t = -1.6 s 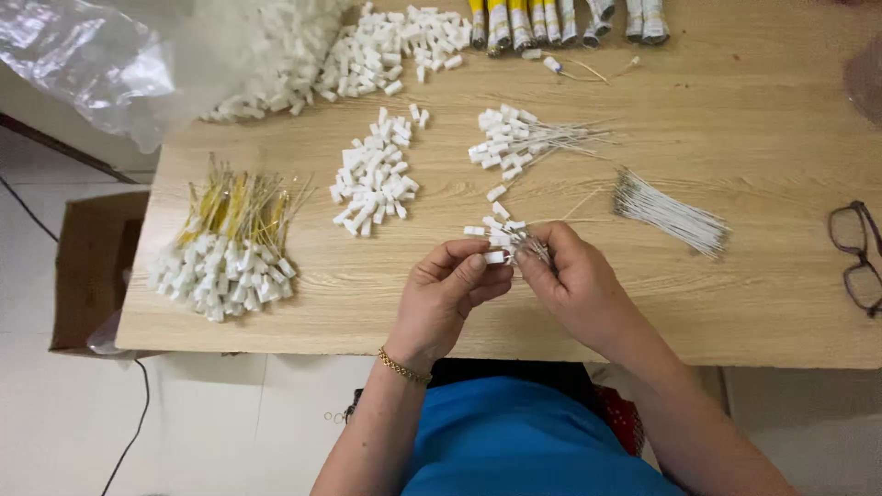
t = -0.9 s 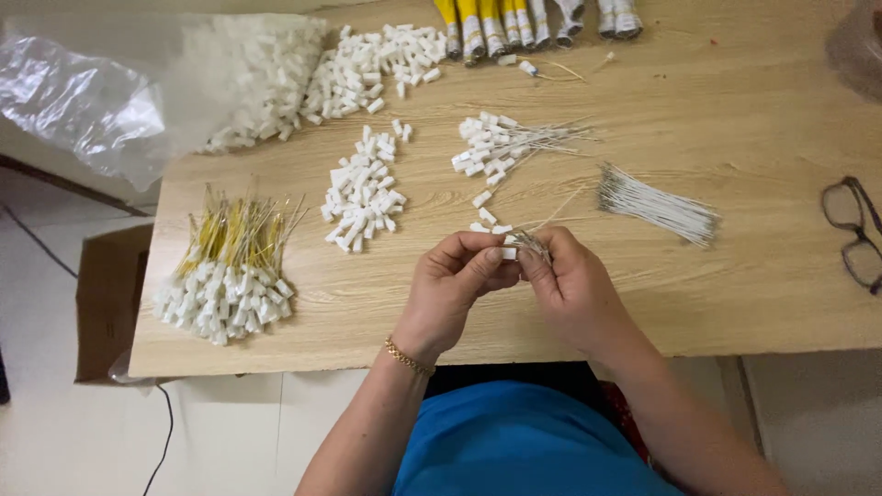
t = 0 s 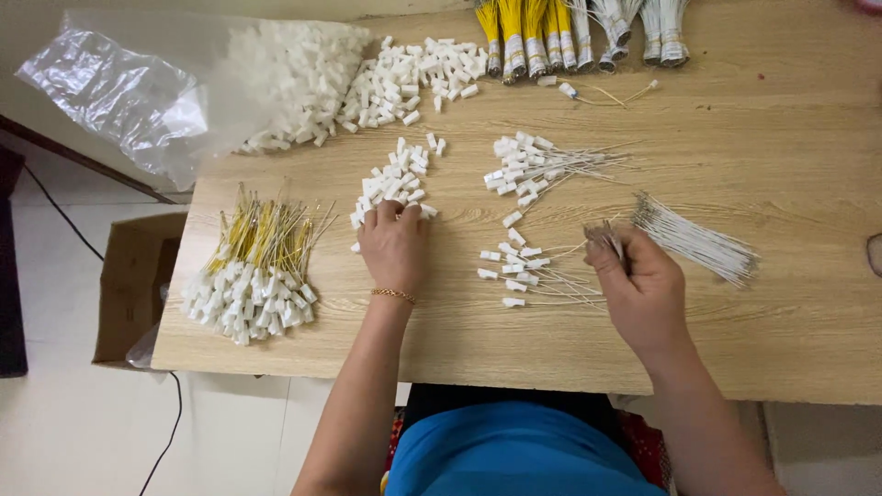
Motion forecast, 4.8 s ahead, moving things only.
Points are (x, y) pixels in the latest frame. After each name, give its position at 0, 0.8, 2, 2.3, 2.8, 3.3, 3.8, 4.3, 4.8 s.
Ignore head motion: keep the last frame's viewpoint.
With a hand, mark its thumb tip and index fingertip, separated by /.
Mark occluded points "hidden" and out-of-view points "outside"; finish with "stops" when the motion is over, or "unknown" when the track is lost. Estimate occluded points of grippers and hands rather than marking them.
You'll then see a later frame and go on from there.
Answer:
bunch of thin white wires: (611, 241) (568, 259) (564, 269) (566, 268) (563, 267) (555, 269) (558, 249) (577, 238) (570, 261)
left hand: (422, 221)/(417, 214) (531, 259)/(538, 254) (509, 243)/(517, 243) (514, 243)/(520, 247) (520, 245)/(520, 253) (530, 248)/(524, 254) (433, 219)/(429, 209) (471, 212)/(468, 200) (539, 255)/(545, 252)
right hand: (596, 243)/(596, 251) (553, 262)/(552, 267) (547, 272)/(553, 268) (549, 271)/(557, 268) (547, 275)/(551, 270) (546, 273)/(546, 272) (555, 247)/(545, 246) (574, 247)/(570, 247) (562, 262)/(559, 266)

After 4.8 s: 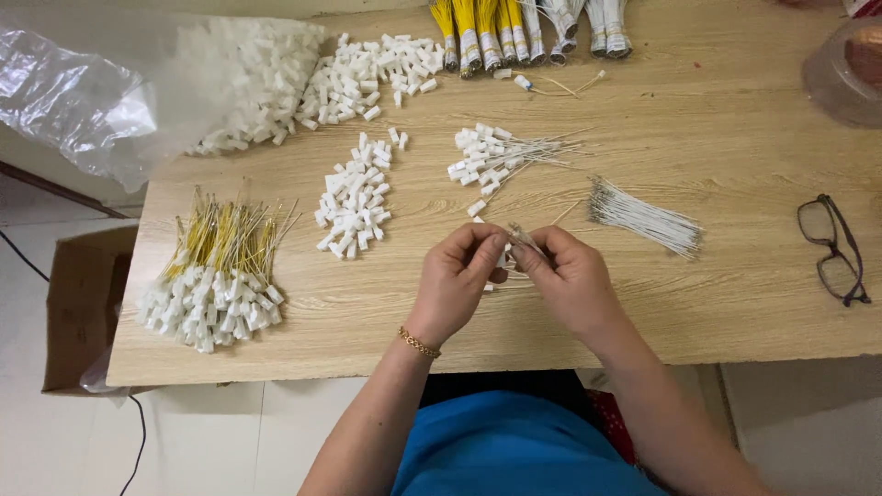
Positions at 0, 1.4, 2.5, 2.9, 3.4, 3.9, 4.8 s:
bunch of thin white wires: (528, 242) (533, 245) (521, 244) (523, 243) (517, 242) (508, 240) (525, 220)
left hand: (499, 239)/(505, 236) (477, 235)/(483, 216) (480, 234)/(480, 216) (489, 237)/(487, 220) (490, 240)/(488, 227) (483, 238)/(483, 224) (445, 232)/(452, 204)
right hand: (520, 244)/(519, 248) (517, 249)/(527, 250) (512, 247)/(516, 246) (520, 244)/(521, 242) (515, 245)/(515, 245) (501, 245)/(503, 244) (522, 228)/(520, 235)

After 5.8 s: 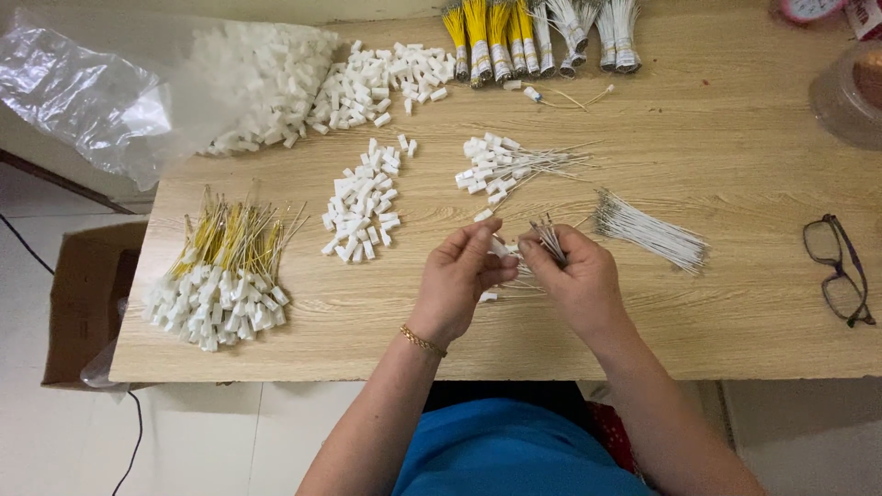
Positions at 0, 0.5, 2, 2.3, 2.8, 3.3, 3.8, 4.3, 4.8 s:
bunch of thin white wires: (549, 241) (535, 251) (526, 229) (532, 230) (545, 240) (545, 241) (545, 237) (555, 235) (541, 243)
left hand: (485, 231)/(499, 227) (470, 225)/(489, 229) (395, 251)/(378, 240) (397, 239)/(388, 235) (406, 236)/(395, 223) (432, 228)/(431, 213) (427, 220)/(428, 209) (433, 212)/(430, 209) (474, 205)/(474, 213)
right hand: (526, 242)/(527, 243) (518, 254)/(525, 253) (520, 233)/(515, 226) (529, 241)/(531, 232) (526, 246)/(528, 239) (527, 239)/(524, 240) (530, 237)/(524, 245) (538, 238)/(537, 239) (522, 244)/(523, 248)

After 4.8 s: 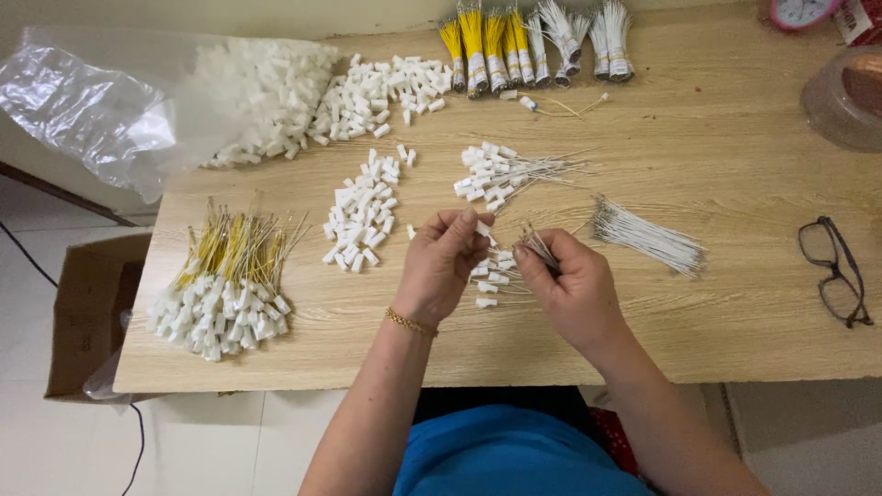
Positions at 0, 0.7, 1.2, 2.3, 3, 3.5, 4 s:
bunch of thin white wires: (539, 248) (531, 255) (526, 252) (522, 236) (541, 239) (538, 244) (540, 246)
small white plastic connector: (482, 227) (488, 239) (493, 243) hidden hidden hidden hidden
left hand: (473, 212)/(473, 219) (474, 219)/(477, 237) (482, 222)/(479, 237) (427, 234)/(410, 216) (488, 235)/(486, 224) (497, 235)/(498, 232) (487, 233)/(494, 228)
right hand: (520, 249)/(521, 253) (518, 251)/(522, 254) (514, 253)/(520, 246) (520, 242)/(519, 251) (517, 242)/(516, 235) (511, 243)/(516, 237) (520, 247)/(524, 246)

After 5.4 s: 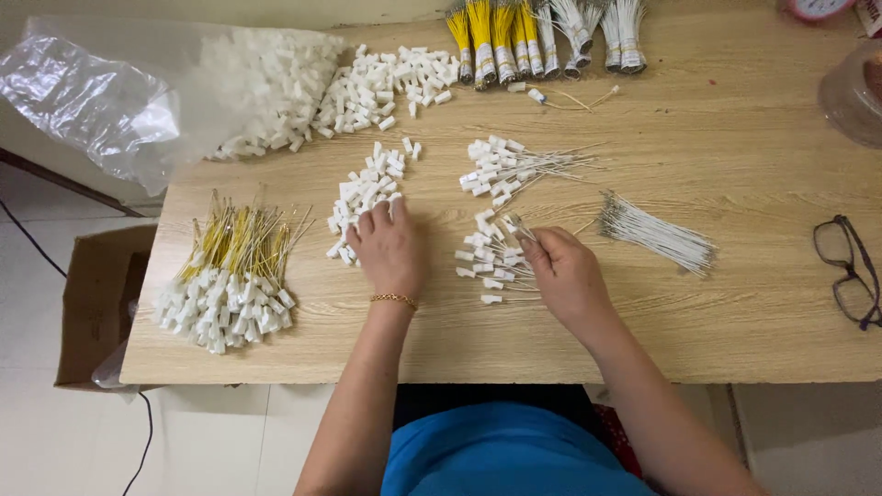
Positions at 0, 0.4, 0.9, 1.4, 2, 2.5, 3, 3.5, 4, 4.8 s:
left hand: (412, 227)/(401, 206) (414, 232)/(414, 233) (502, 229)/(506, 221) (512, 233)/(518, 231) (485, 214)/(491, 216) (501, 216)/(501, 223) (494, 217)/(499, 227) (502, 217)/(504, 224) (451, 226)/(443, 203) (456, 225)/(457, 199)

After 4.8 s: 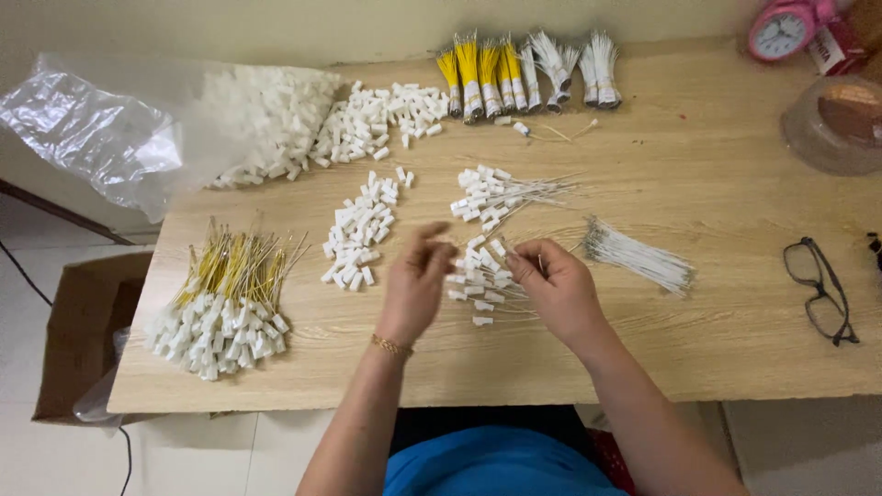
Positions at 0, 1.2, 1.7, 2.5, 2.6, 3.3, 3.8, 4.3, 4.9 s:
bunch of thin white wires: (513, 252) (537, 227) (525, 229) (507, 237) (510, 235) (510, 223) (507, 239) hidden hidden
small white plastic connector: hidden (503, 229) (475, 227) (465, 218) (467, 216) (481, 205) (479, 221) (499, 233) (492, 250)
left hand: (446, 248)/(446, 224) (489, 229)/(502, 217) (454, 208)/(482, 214) (434, 186)/(470, 207) (435, 184)/(470, 205) (452, 173)/(488, 198) (451, 191)/(486, 213) (484, 203)/(494, 227) (375, 255)/(375, 249)
right hand: (509, 258)/(512, 259) (525, 230)/(523, 230) (505, 227)/(500, 230) (489, 233)/(492, 240) (493, 229)/(498, 235) (493, 216)/(497, 220) (498, 233)/(501, 235) (527, 223)/(522, 232) (543, 238)/(544, 238)

